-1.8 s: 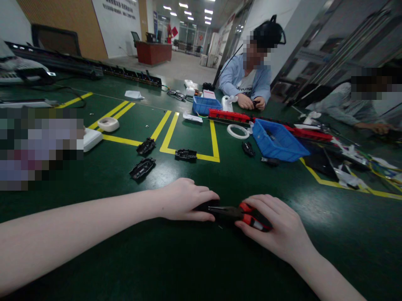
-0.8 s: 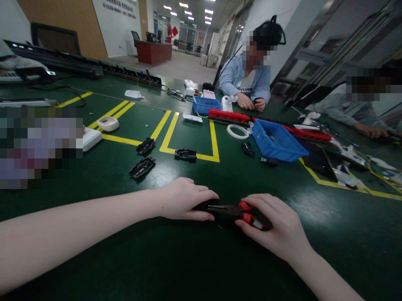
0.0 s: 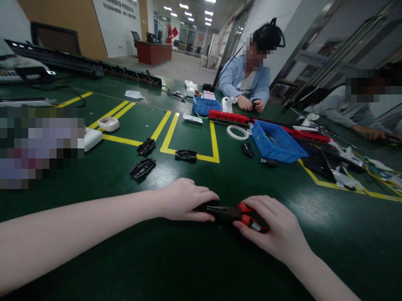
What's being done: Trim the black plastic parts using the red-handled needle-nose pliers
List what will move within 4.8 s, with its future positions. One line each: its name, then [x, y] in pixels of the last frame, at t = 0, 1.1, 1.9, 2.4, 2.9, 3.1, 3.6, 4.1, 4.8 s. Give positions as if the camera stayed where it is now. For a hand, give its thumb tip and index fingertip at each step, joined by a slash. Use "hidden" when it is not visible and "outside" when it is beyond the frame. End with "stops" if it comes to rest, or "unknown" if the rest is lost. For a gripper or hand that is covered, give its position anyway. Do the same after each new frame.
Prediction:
red-handled needle-nose pliers: [239, 214] [243, 213] [240, 209] [236, 214] [246, 208] [243, 208] stops
left hand: [213, 221]/[217, 201] [214, 219]/[218, 200] [215, 217]/[217, 197] [212, 216]/[218, 197] [214, 218]/[224, 194] [214, 218]/[224, 194] [214, 218]/[219, 197] stops
right hand: [238, 220]/[241, 206] [242, 218]/[246, 203] [246, 215]/[242, 202] [244, 215]/[239, 201] [250, 210]/[248, 194] [246, 212]/[245, 196] [246, 212]/[244, 198] [246, 213]/[243, 200] [245, 213]/[246, 201]

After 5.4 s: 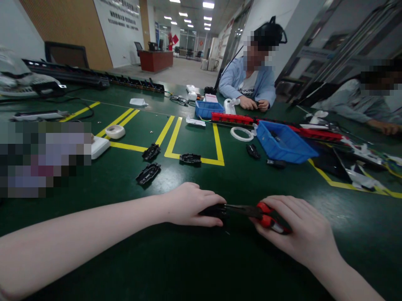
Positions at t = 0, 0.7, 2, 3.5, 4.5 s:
black plastic part: [212, 212] [211, 210] [215, 228] [209, 224] [208, 213]
left hand: [221, 226]/[225, 204] [220, 222]/[222, 203] [223, 248]/[232, 226] [217, 237]/[214, 224] [215, 219]/[214, 210]
right hand: [258, 216]/[260, 205] [254, 214]/[258, 199] [239, 240]/[227, 234] [222, 231]/[222, 240] [222, 215]/[217, 216]

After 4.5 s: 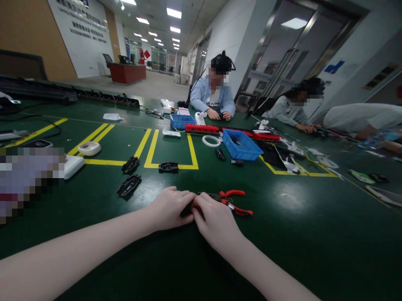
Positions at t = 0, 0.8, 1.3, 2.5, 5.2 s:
red-handled needle-nose pliers: [225, 199] [225, 199] [225, 199] [225, 199] [225, 180]
black plastic part: [187, 209] [187, 208] [190, 208] [189, 219] [185, 194]
left hand: [193, 213]/[192, 206] [193, 213]/[195, 205] [197, 223]/[204, 204] [203, 232]/[206, 218] unknown
right hand: [198, 208]/[194, 210] [196, 207]/[192, 209] [208, 202]/[200, 203] [202, 211]/[201, 219] [219, 186]/[222, 176]

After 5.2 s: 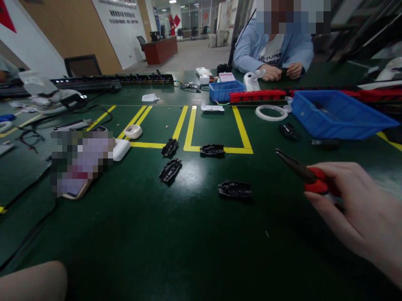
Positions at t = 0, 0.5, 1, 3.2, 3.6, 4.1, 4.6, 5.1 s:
red-handled needle-nose pliers: [312, 177] [295, 184] [289, 191] [281, 202] stops
black plastic part: [235, 190] [235, 190] [235, 190] [235, 190] [234, 195] [235, 197] stops
right hand: [307, 190]/[308, 171] [293, 198]/[299, 177] [290, 201]/[293, 177] [278, 213]/[284, 192] [280, 213]/[284, 192] [287, 212]/[285, 193] [289, 207]/[284, 193] [288, 206]/[285, 198]

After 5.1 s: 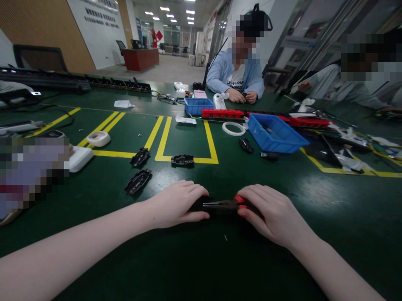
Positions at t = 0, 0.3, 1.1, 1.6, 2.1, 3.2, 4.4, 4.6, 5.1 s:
right hand: [238, 207]/[238, 200] [235, 216]/[239, 200] [233, 213]/[237, 201] [235, 213]/[237, 200] [232, 215]/[237, 203] [238, 210]/[239, 198] [244, 210]/[239, 201] stops

